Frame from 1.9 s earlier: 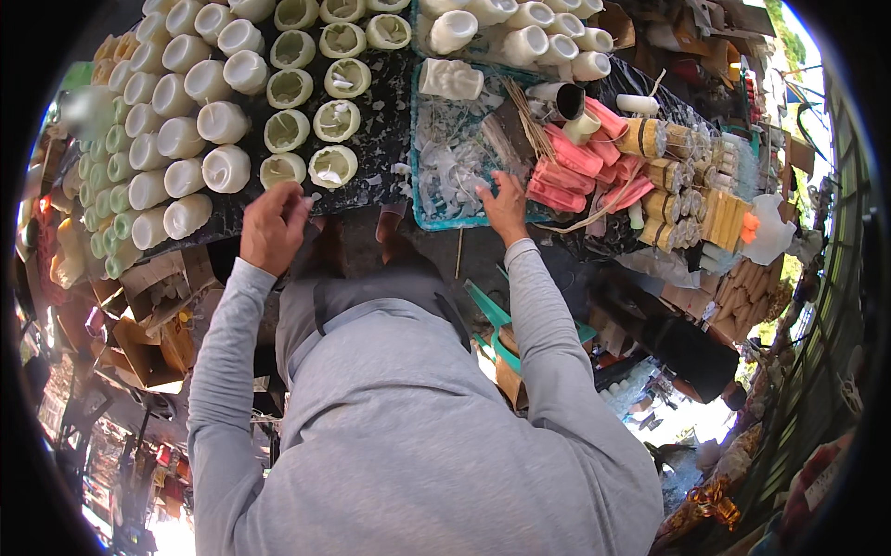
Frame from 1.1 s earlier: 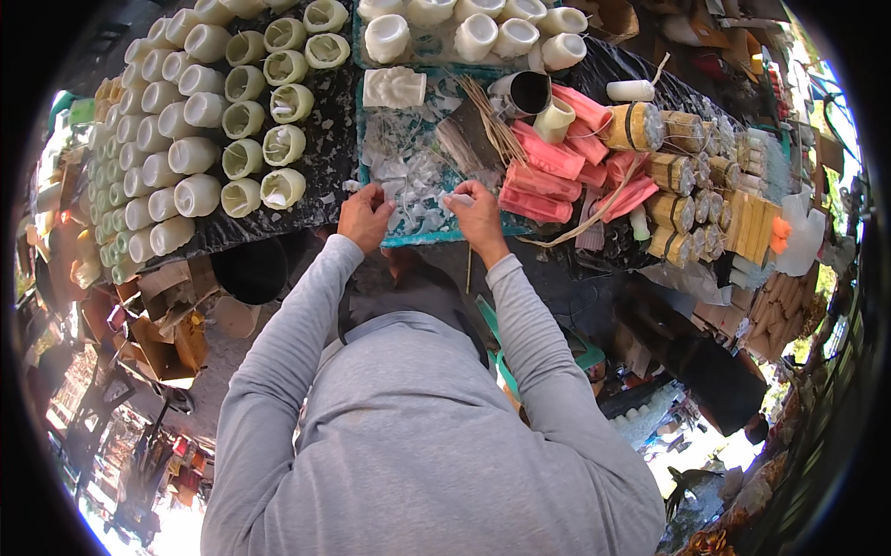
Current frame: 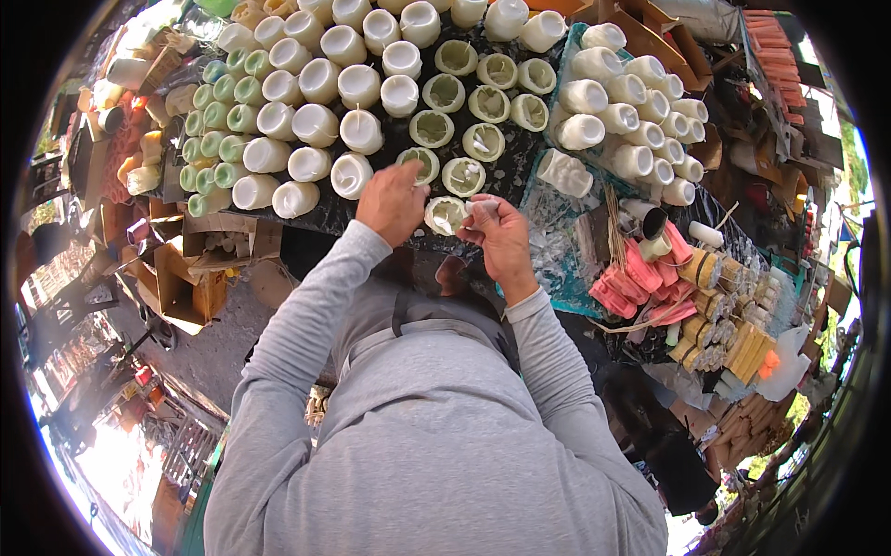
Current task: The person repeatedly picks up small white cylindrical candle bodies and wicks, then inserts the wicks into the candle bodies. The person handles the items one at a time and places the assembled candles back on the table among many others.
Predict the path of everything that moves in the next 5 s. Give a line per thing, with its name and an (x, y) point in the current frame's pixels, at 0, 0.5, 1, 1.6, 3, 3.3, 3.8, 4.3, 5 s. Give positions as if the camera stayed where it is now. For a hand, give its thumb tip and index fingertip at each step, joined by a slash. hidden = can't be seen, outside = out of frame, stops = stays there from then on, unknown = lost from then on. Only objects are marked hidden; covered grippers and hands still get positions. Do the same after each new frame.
white wax scrap: (483, 208) (417, 159) (450, 165) hidden hidden hidden hidden hidden hidden
handful of white wax scraps: hidden hidden hidden hidden (552, 253) (550, 255) (538, 218) (410, 168) hidden
left hand: (424, 187)/(422, 175) (409, 179)/(406, 175) (409, 171)/(411, 169) (408, 196)/(413, 185) (521, 258)/(513, 252) (516, 257)/(509, 250) (408, 172)/(400, 156) (409, 192)/(411, 186) (471, 270)/(474, 260)
right hand: (469, 211)/(467, 201) (427, 166)/(427, 154) (441, 168)/(443, 158) (471, 184)/(471, 171) (566, 244)/(553, 237) (563, 247)/(552, 241) (538, 218)/(534, 208) (421, 171)/(410, 157) (564, 250)/(566, 243)

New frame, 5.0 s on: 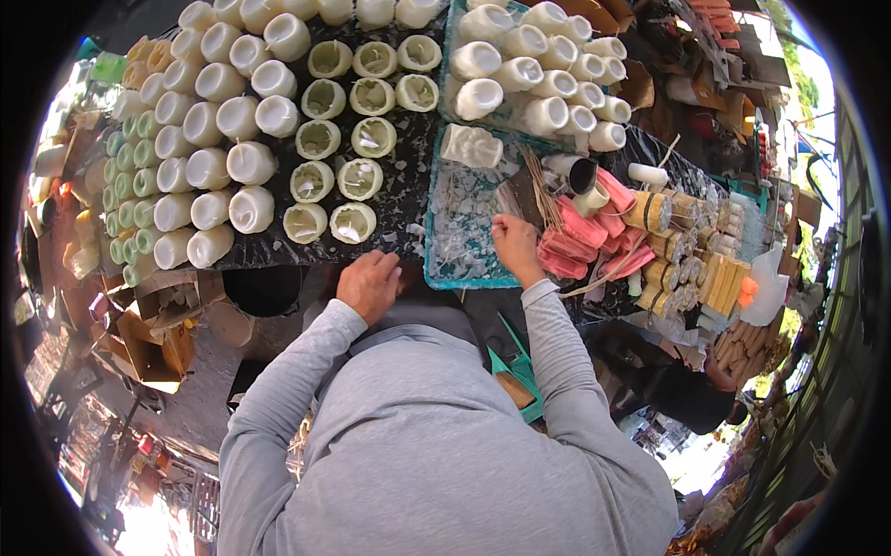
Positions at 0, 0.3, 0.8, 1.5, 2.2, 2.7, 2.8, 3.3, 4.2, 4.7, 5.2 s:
flat metal scraper: (518, 197) (518, 197) (518, 197) (518, 197) (522, 196) (499, 232) (491, 227) (485, 237) (474, 253) (474, 253) hidden
small bundle of wicks: (513, 212) (513, 212) (513, 212) (513, 212) (517, 200) (515, 244) (513, 234) (504, 245) (487, 264) (487, 264) hidden
white wax flake: hidden hidden hidden hidden hidden hidden hidden hidden hidden (499, 221) (431, 215)
left hand: (394, 271)/(394, 259) (434, 242)/(432, 226) (425, 224)/(419, 208) (425, 226)/(419, 200) (464, 224)/(473, 197) (480, 183)/(492, 157) (483, 180)/(494, 154) (490, 187)/(487, 170) (440, 247)/(440, 227) (437, 241)/(438, 233) (387, 191)/(380, 184)
right hand: (491, 224)/(492, 217) (478, 207)/(479, 196) (497, 174)/(506, 157) (493, 184)/(508, 158) (518, 215)/(525, 204) (504, 237)/(501, 234) (501, 229)/(499, 229) (498, 199)/(501, 200) (510, 195)/(518, 182) (500, 216)/(498, 209) (437, 212)/(432, 210)

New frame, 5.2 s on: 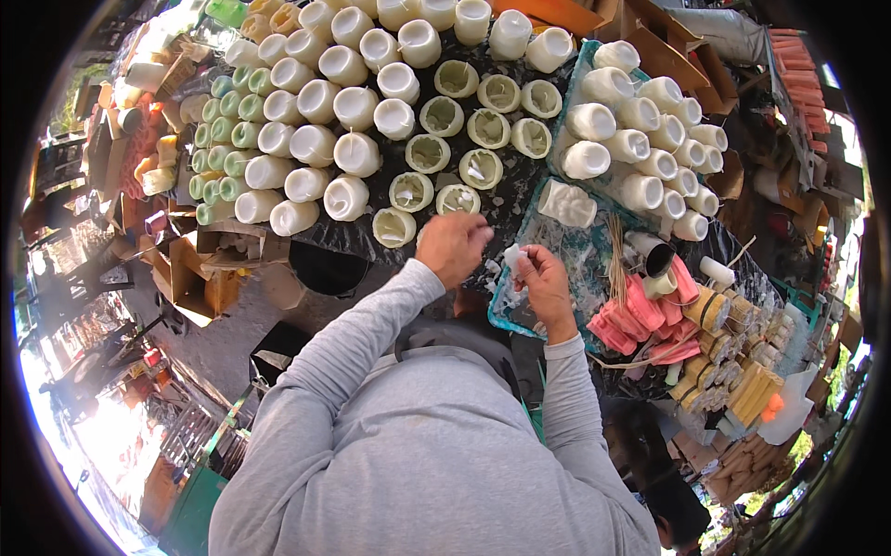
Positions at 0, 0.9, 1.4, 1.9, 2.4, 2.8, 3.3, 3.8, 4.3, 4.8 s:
white wax flake: (514, 257) (429, 153) hidden hidden hidden hidden (428, 166) (430, 231) (427, 170) (465, 202)
left hand: (481, 225)/(476, 216) (414, 161)/(416, 152) (421, 148)/(417, 144) (412, 188)/(407, 180) (414, 250)/(411, 245) (404, 243)/(401, 237) (409, 241)/(404, 230) (426, 222)/(428, 214) (417, 169)/(419, 162) (406, 177)/(405, 163)
right hand: (520, 257)/(515, 253) (439, 157)/(442, 147) (468, 168)/(465, 151) (459, 203)/(461, 202) (452, 208)/(455, 207) (454, 204)/(458, 203) (440, 191)/(446, 175) (433, 224)/(433, 221) (433, 172)/(427, 169) (469, 208)/(473, 210)

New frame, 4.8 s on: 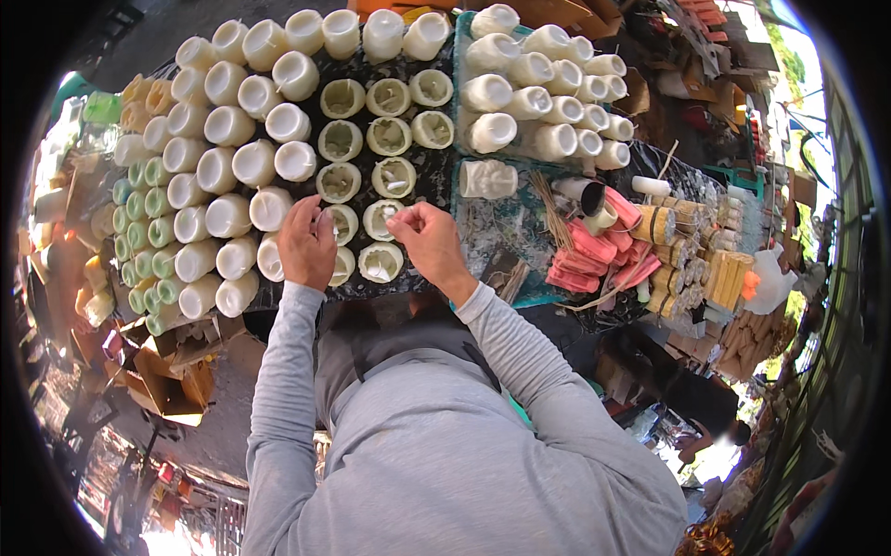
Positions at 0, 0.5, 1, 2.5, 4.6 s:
white cylindrical candle mold: (557, 142) (557, 142) (557, 142) (542, 135) (554, 199)
left hand: (326, 214)/(319, 200) (435, 265)/(432, 247) (463, 301)/(458, 285) (451, 310)/(444, 294) (442, 305)/(433, 289)
right hand: (395, 219)/(400, 220) (507, 238)/(515, 237) (516, 206)/(528, 198) (536, 138)/(555, 127) (543, 201)/(575, 178)

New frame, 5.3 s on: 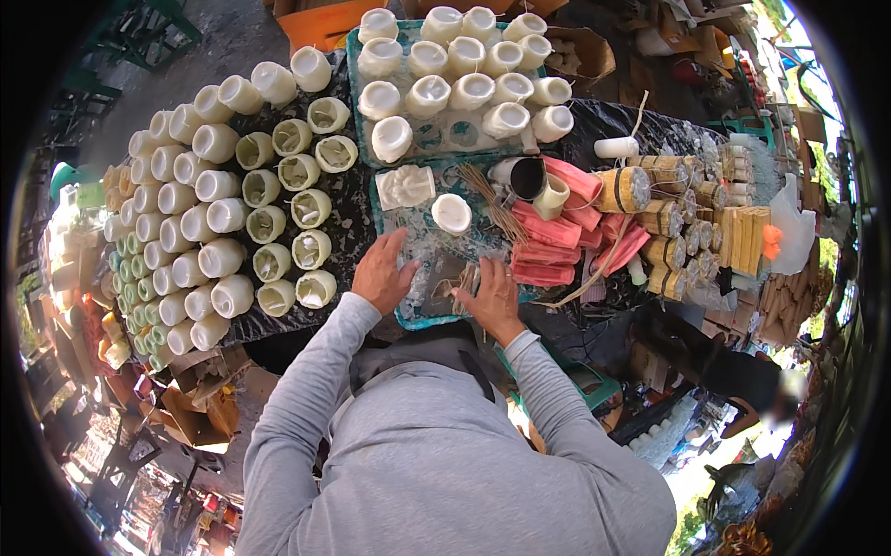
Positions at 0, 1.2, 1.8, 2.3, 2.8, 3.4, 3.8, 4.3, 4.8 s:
flat metal scraper: (450, 279) hidden hidden (503, 162) (515, 160) (532, 158) (524, 171) (517, 177) (475, 268)
left hand: (411, 263)/(403, 241) (410, 250)/(406, 239) (423, 200)/(426, 185) (454, 140)/(452, 138) (457, 150)/(462, 148) (463, 151)/(466, 149) (472, 149)/(471, 149) (475, 151)/(477, 141) (482, 148)/(469, 140)
right hand: (456, 285)/(484, 252) (483, 152)/(489, 153) (479, 170)/(483, 166) (461, 183)/(465, 172) (505, 159)/(510, 161) (486, 173)/(493, 174) (483, 185)/(490, 174) (479, 190)/(485, 177) (487, 274)/(502, 249)

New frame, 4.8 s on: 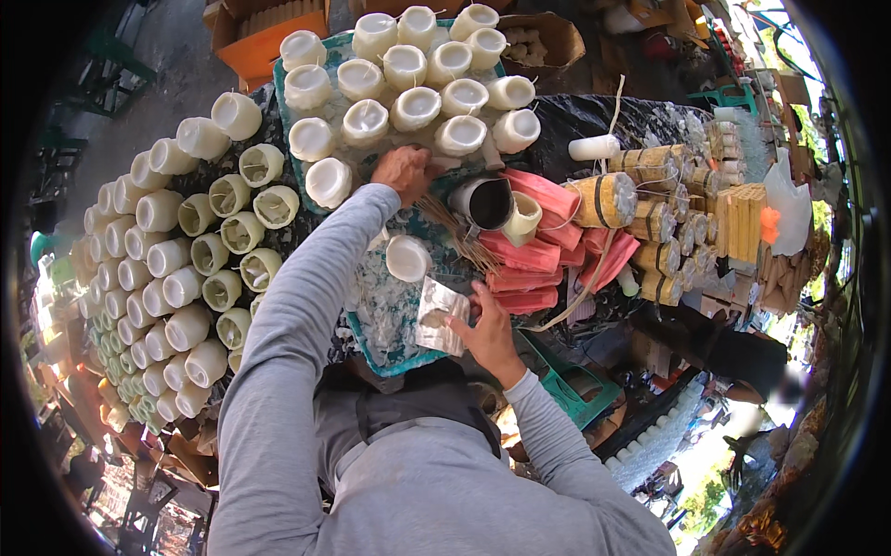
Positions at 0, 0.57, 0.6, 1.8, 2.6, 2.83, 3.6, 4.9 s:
flat metal scraper: (441, 316) hidden hidden hidden (382, 368) hidden hidden hidden
small white candle piece: (444, 163) (391, 323) (390, 332) (317, 356) (341, 390) (331, 374) (257, 262) (269, 258)
left hand: (439, 169)/(424, 161) (386, 337)/(384, 318) (383, 344)/(381, 326) (321, 369)/(308, 352) (341, 385)/(351, 385) (315, 369)/(333, 374) (235, 297)/(230, 297) (221, 268)/(215, 262)
right hand: (458, 314)/(472, 285) (381, 333)/(386, 319) (378, 339)/(382, 326) (325, 364)/(325, 355) (348, 414)/(356, 403) (359, 386)/(363, 371) (258, 268)/(257, 261) (270, 263)/(270, 255)

